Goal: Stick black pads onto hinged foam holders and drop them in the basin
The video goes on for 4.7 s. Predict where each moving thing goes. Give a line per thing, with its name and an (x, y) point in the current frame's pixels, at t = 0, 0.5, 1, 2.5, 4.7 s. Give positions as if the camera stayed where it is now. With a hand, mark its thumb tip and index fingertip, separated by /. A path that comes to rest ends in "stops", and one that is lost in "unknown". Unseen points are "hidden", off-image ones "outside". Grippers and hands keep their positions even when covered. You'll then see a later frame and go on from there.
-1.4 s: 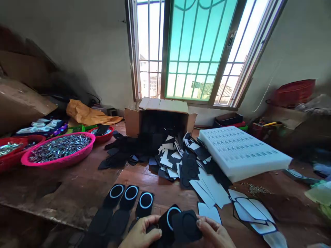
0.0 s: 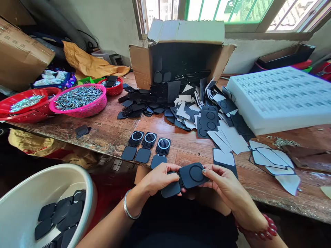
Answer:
left hand: (182, 180)/(191, 177) (183, 182)/(192, 177) (184, 179)/(190, 176) (187, 177)/(190, 174) (93, 164)/(92, 163)
right hand: (202, 169)/(202, 173) (202, 168)/(203, 173) (201, 169)/(203, 175) (200, 169)/(205, 178) (183, 162)/(182, 164)

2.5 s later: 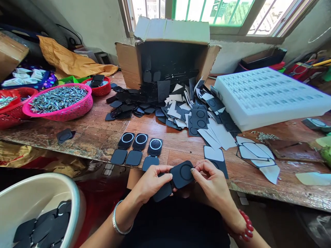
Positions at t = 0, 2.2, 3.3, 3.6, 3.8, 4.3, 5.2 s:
two-pad backing sheet: (200, 118) (200, 118) (199, 116) hidden hidden hidden (184, 145)
left hand: (178, 177)/(182, 173) (77, 171)/(76, 171) (150, 161)/(153, 159) (146, 162)/(149, 159) (150, 163)/(151, 156) (155, 165)/(155, 157) (172, 159)/(172, 154)
right hand: (191, 167)/(196, 176) (175, 162)/(174, 164) (192, 131)/(192, 133) (176, 142)/(174, 145) (166, 144)/(164, 144) (172, 140)/(169, 143) (193, 155)/(192, 160)

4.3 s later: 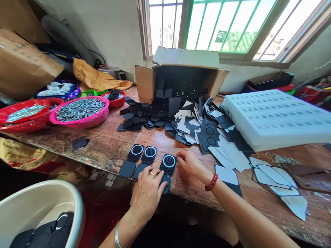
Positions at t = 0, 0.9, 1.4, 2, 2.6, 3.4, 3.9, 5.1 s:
black adhesive pad with ring: hidden hidden (201, 190) (199, 192) (197, 188) (194, 183) hidden hidden
black adhesive pad with ring: hidden hidden (191, 169) (191, 177) (198, 167) (193, 173) (204, 172) (204, 162)
two-pad backing sheet: hidden (197, 163) (201, 181) (199, 186) (200, 179) (195, 179) (205, 178) (203, 170)
left hand: (164, 182)/(164, 173) (184, 177)/(183, 171) (205, 185)/(198, 177) (204, 182)/(202, 184) (199, 173)/(198, 176) (196, 171)/(194, 174) (201, 175)/(198, 175) (198, 167)/(197, 165)
right hand: (182, 156)/(179, 158) (206, 175)/(204, 181) (210, 178)/(210, 174) (203, 191)/(201, 187) (205, 185)/(203, 177) (197, 182)/(192, 179) (204, 182)/(197, 183) unknown

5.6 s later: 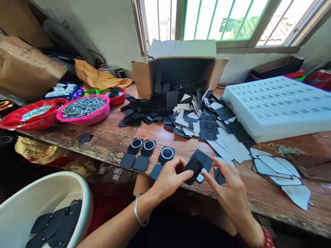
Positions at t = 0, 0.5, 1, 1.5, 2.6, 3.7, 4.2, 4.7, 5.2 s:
black hinged foam holder: (162, 163) (164, 164) (165, 164) (174, 190) stops
black adhesive pad with ring: (192, 170) (187, 162) (188, 168) (189, 179) (186, 181) stops
left hand: (196, 174)/(188, 172) (166, 172)/(160, 154) (165, 167)/(166, 167) (177, 186)/(176, 184) (177, 187)/(177, 186) (178, 186)/(177, 185) (177, 182)/(174, 184) stops
right hand: (204, 172)/(206, 164) (195, 160)/(196, 166) (197, 165)/(198, 169) (195, 173)/(199, 179) (194, 174)/(197, 180) (193, 175)/(199, 183) (193, 176)/(197, 185) stops

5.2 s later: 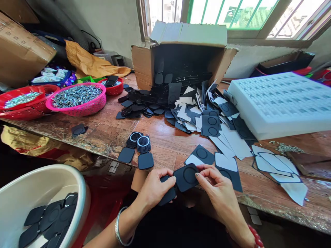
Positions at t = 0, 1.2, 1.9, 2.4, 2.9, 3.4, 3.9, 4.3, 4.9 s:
black hinged foam holder: (175, 185) (171, 207) (101, 196) (39, 244) hidden hidden hidden hidden hidden
black hinged foam holder: (145, 153) (145, 153) (145, 153) (145, 153) (148, 148) (158, 144) stops
black adhesive pad with ring: (187, 177) (181, 191) (104, 178) (45, 225) hidden hidden hidden hidden hidden
black adhesive pad with ring: (203, 154) (203, 154) (203, 154) (203, 154) (202, 154) (197, 158) (193, 161) (185, 166) (206, 161)
two-pad backing sheet: (199, 159) (199, 159) (199, 159) (199, 159) (199, 161) (194, 163) (192, 171) (185, 177) (188, 176)
left hand: (179, 179)/(176, 181) (175, 192)/(178, 206) (97, 189)/(97, 201) (49, 220)/(44, 230) (159, 165)/(156, 152) (186, 158)/(183, 154) (196, 171)/(193, 166) (190, 174)/(190, 174) (194, 168)/(189, 164)
right hand: (196, 173)/(198, 181) (181, 176)/(182, 186) (151, 211)/(153, 203) (157, 203)/(158, 204) (203, 166)/(206, 158) (203, 173)/(197, 169) (199, 169)/(193, 164) (193, 169)/(187, 171) (218, 158)/(214, 164)

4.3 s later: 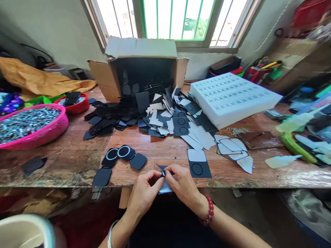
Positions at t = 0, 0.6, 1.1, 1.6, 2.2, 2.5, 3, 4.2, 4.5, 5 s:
black hinged foam holder: (132, 157) (132, 157) (132, 157) (132, 157) (143, 160) (140, 163) (132, 166) (143, 172) (142, 175) (148, 185)
black hinged foam holder: (106, 167) (106, 167) (106, 167) (106, 167) (106, 167) (106, 167) (106, 167) (120, 165) stops
black adhesive pad with ring: (162, 170) (180, 160) (172, 168) (192, 175) (177, 172) (169, 171) (159, 176) (158, 155) (147, 141) (169, 156)
two-pad backing sheet: (164, 181) (166, 179) (167, 183) (185, 175) (241, 156) stops
left hand: (165, 178)/(166, 177) (165, 172)/(164, 168) (166, 172)/(165, 166) (169, 170)/(167, 164) (147, 176)/(150, 168) (144, 170)/(144, 168) (153, 178)/(151, 179) (141, 170)/(134, 157) (142, 172)/(138, 157) (150, 174)/(152, 171)
right hand: (168, 172)/(163, 175) (186, 156)/(185, 162) (179, 164)/(178, 170) (197, 166)/(199, 173) (209, 154)/(202, 154) (184, 170)/(177, 172) (166, 172)/(168, 172) (165, 161)/(165, 160) (141, 165)/(148, 148) (174, 155)/(175, 158)

